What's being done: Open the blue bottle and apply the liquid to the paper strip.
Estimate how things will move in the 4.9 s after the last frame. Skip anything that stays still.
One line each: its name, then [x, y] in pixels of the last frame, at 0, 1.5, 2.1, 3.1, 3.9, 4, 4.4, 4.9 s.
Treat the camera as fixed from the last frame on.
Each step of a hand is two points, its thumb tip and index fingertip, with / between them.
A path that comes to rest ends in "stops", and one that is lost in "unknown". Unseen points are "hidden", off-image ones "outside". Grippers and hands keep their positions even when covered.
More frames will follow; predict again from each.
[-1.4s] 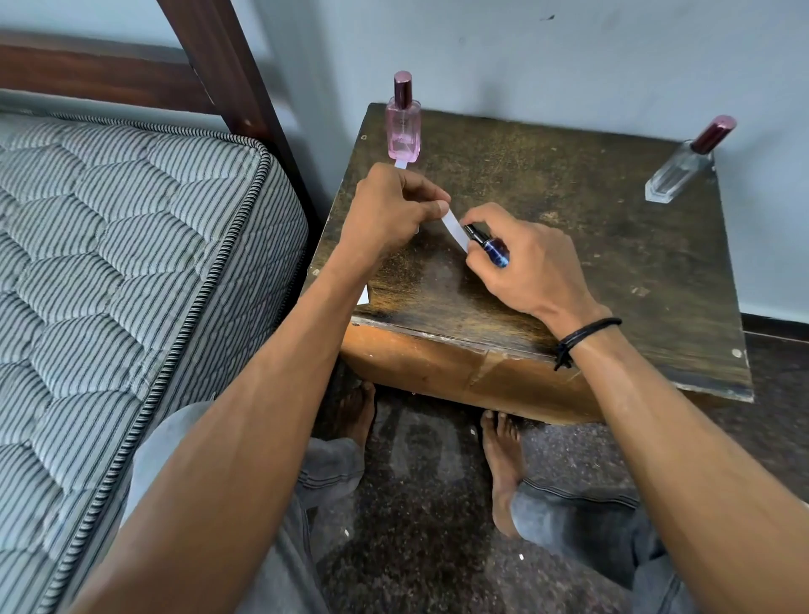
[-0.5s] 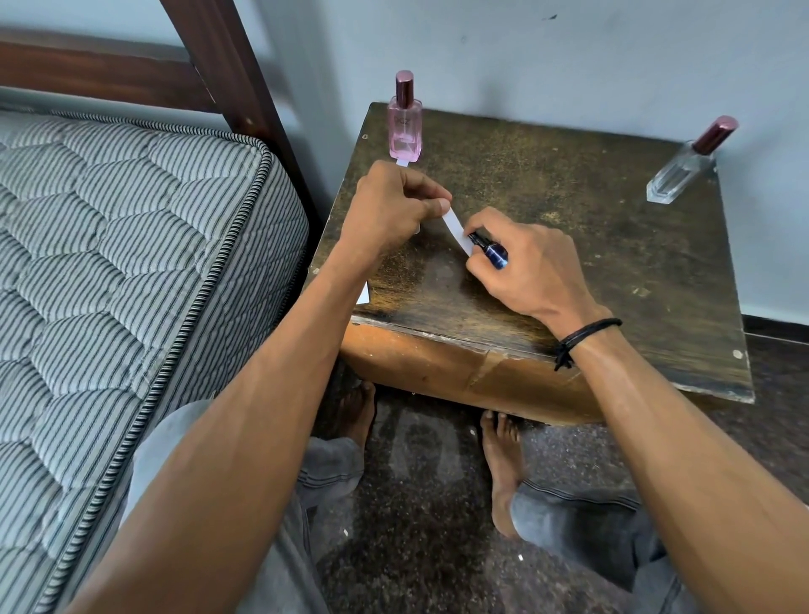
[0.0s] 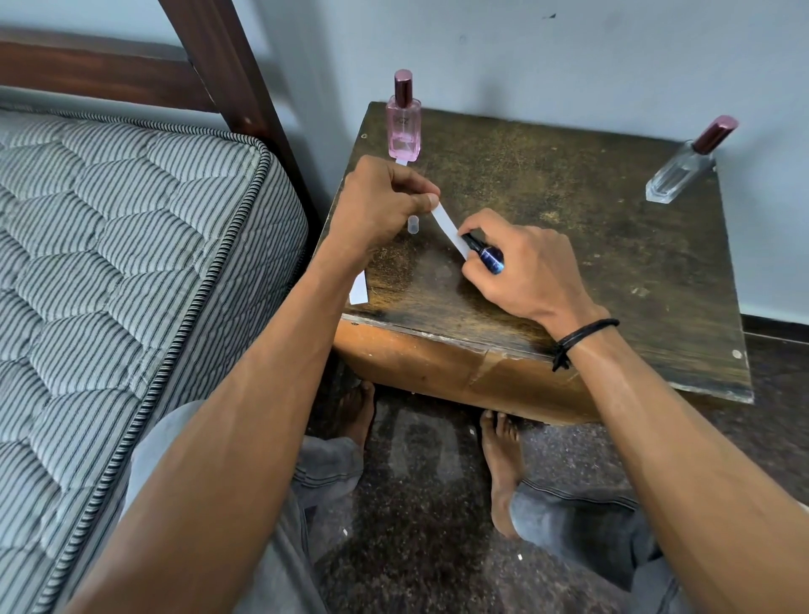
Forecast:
small blue spray bottle: [485, 253] [532, 195] [486, 244] [490, 240] [482, 255] [484, 251] [519, 213] [506, 200]
white paper strip: [450, 229] [456, 239] [459, 246] [453, 245] [444, 234] [446, 238] stops
left hand: [435, 201]/[437, 193] [436, 206]/[439, 197] [450, 213]/[451, 207] [435, 209]/[438, 202] [436, 208]/[439, 202] [435, 207]/[439, 202] [430, 194]/[435, 190] [438, 195]/[444, 185]
right hand: [472, 250]/[465, 232] [523, 164]/[501, 153] [471, 237]/[460, 213] [479, 236]/[465, 215] [466, 252]/[461, 239] [470, 247]/[461, 230] [515, 196]/[513, 168] [499, 192]/[506, 165]

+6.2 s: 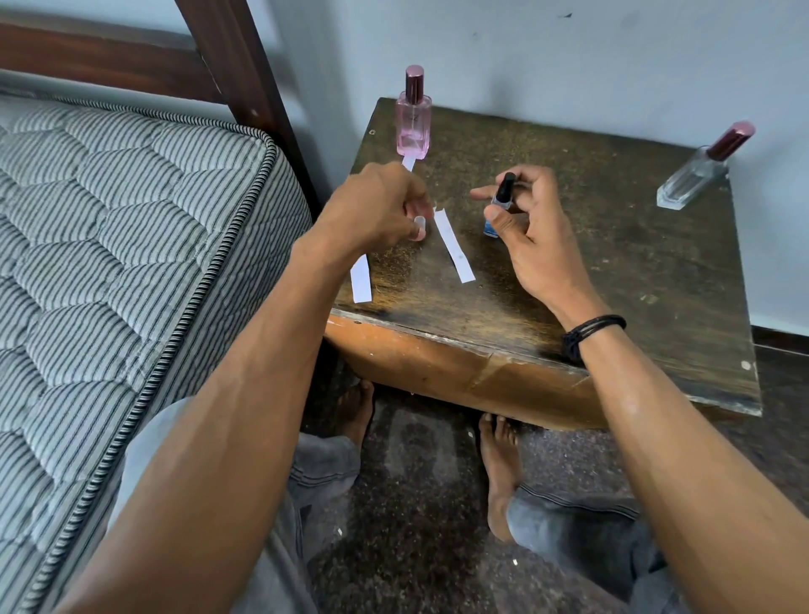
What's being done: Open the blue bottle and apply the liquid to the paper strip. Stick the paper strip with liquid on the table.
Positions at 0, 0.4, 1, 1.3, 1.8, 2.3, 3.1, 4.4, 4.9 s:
small blue spray bottle: [498, 209] [495, 212] [489, 217] [488, 215] [488, 209] [491, 213] [463, 182] [400, 209] [399, 207]
small clear bottle cap: [418, 227] [461, 154] [498, 178] [497, 181] [493, 187] [497, 194] [465, 144] [399, 176] [399, 176]
left hand: [421, 233]/[430, 218] [461, 160]/[465, 142] [493, 184]/[506, 159] [492, 188]/[507, 162] [489, 192]/[510, 170] [492, 195]/[508, 174] [465, 159]/[481, 131] [403, 193]/[413, 170] [398, 192]/[405, 155]
right hand: [493, 207]/[505, 185] [487, 213]/[504, 189] [477, 216]/[498, 190] [475, 216]/[498, 192] [467, 220]/[497, 197] [471, 222]/[500, 201] [450, 197]/[470, 168] [443, 209]/[446, 207] [453, 199]/[454, 199]

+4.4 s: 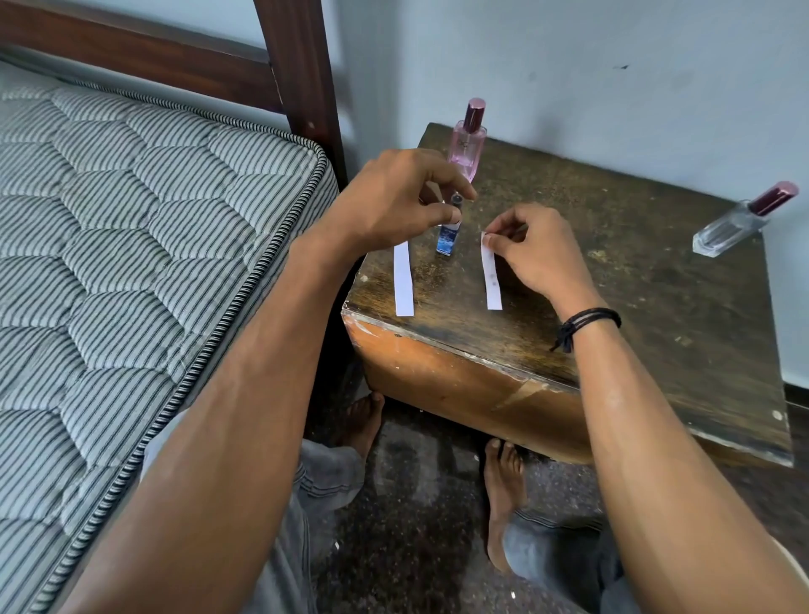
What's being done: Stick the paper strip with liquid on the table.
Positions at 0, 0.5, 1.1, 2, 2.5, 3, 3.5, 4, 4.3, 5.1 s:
white paper strip: [490, 272] [494, 265] [574, 228] [603, 228] stops
left hand: [460, 216]/[471, 196] [455, 215]/[465, 181] [580, 268]/[574, 265] [582, 292]/[569, 260] [585, 289]/[572, 254] [585, 286]/[571, 255] [585, 286]/[570, 256] [585, 282]/[572, 254] [582, 281]/[569, 255] [520, 316]/[512, 316]
right hand: [487, 234]/[489, 232] [499, 226]/[501, 226] [574, 220]/[576, 219] [590, 198]/[593, 197] [589, 198]/[585, 197] [585, 200]/[584, 199] [587, 199]/[581, 202] [588, 195]/[582, 199] [595, 193]/[591, 194] [550, 245]/[545, 247]

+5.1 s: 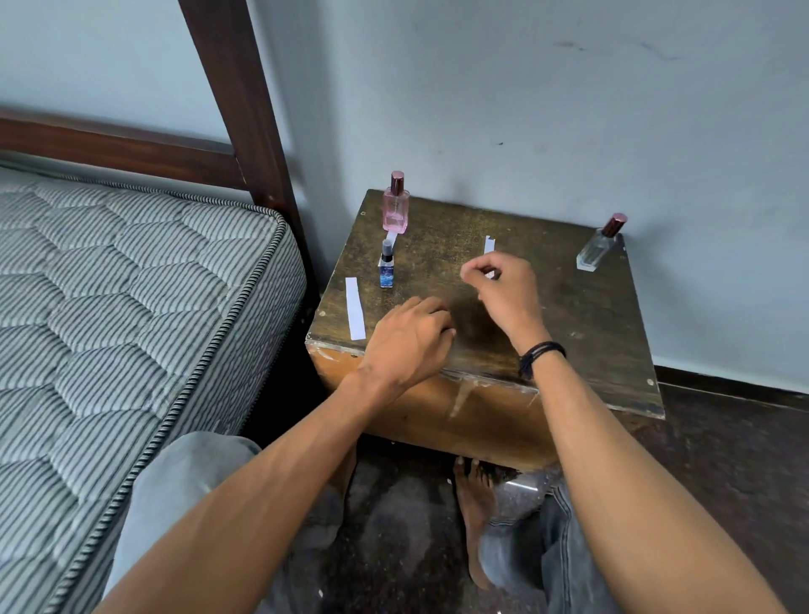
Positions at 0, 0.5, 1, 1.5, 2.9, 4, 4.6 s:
small blue spray bottle: [387, 267] [387, 267] [390, 266] [420, 257] [498, 225] stops
small clear bottle cap: [387, 247] [387, 247] [391, 248] [424, 239] [504, 205] stops
left hand: [449, 328]/[444, 330] [372, 289]/[365, 260] [380, 291]/[383, 270] [411, 283]/[411, 256] [488, 263]/[487, 232] [471, 271]/[472, 242] [466, 306]/[462, 267]
right hand: [465, 272]/[459, 273] [406, 286]/[414, 269] [391, 281]/[396, 266] [415, 272]/[420, 262] [491, 238]/[493, 227] [529, 252]/[528, 227] [517, 269]/[520, 249]

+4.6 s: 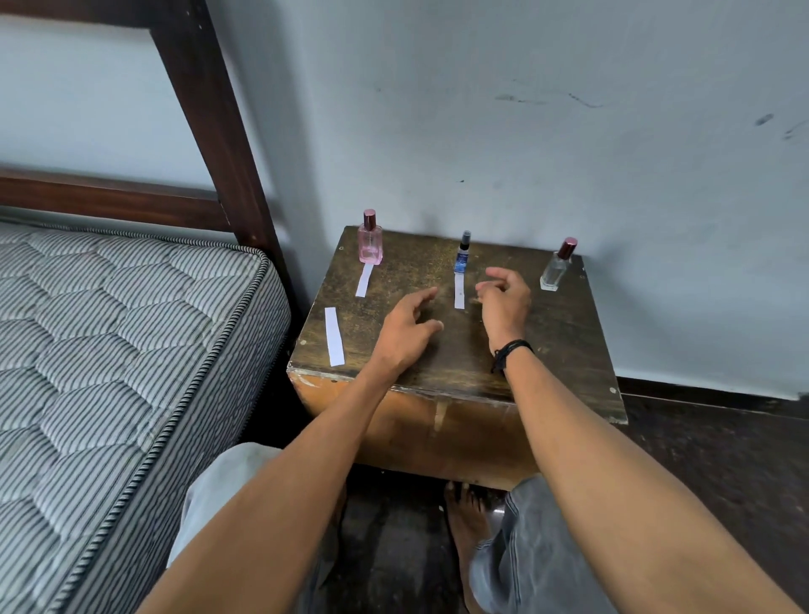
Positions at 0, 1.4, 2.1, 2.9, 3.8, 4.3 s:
long white paper strip: [334, 335] [334, 335] [331, 333] [330, 332] [326, 312] [334, 318]
left hand: [437, 328]/[433, 293] [309, 302]/[314, 292] [313, 320]/[323, 305] [324, 319]/[327, 304] [315, 298]/[322, 282] [319, 298]/[333, 284]
right hand: [483, 292]/[485, 274] [333, 352]/[329, 334] [332, 343]/[331, 336] [330, 356]/[333, 343] [319, 345]/[332, 319] [331, 335]/[338, 319]

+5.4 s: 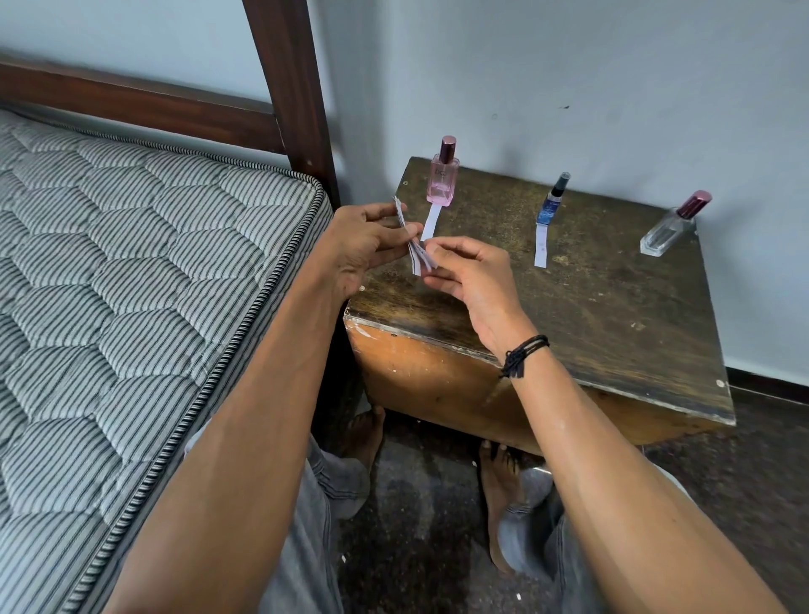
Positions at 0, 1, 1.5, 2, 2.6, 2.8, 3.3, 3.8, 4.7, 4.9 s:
long white paper strip: [412, 241] [393, 247] [411, 226] [413, 225] [412, 229] [341, 190] [386, 237] [408, 272] [393, 257] [393, 257]
paper strip with printed text: hidden hidden hidden hidden hidden [514, 211] [499, 214] [509, 214] [492, 252] [503, 256]
left hand: [414, 234]/[408, 214] [401, 240]/[405, 218] [399, 221]/[406, 230] [398, 220]/[404, 229] [397, 223]/[406, 233] [337, 203]/[347, 209] [392, 225]/[397, 222] [399, 259]/[396, 259] [469, 236]/[464, 253] [474, 256]/[472, 250]
right hand: [431, 251]/[427, 245] [438, 249]/[433, 240] [445, 243]/[445, 245] [471, 242]/[468, 242] [483, 250]/[471, 244] [537, 237]/[532, 230] [525, 230]/[522, 228] [536, 227]/[534, 223] [515, 250]/[513, 243] [524, 260]/[521, 251]

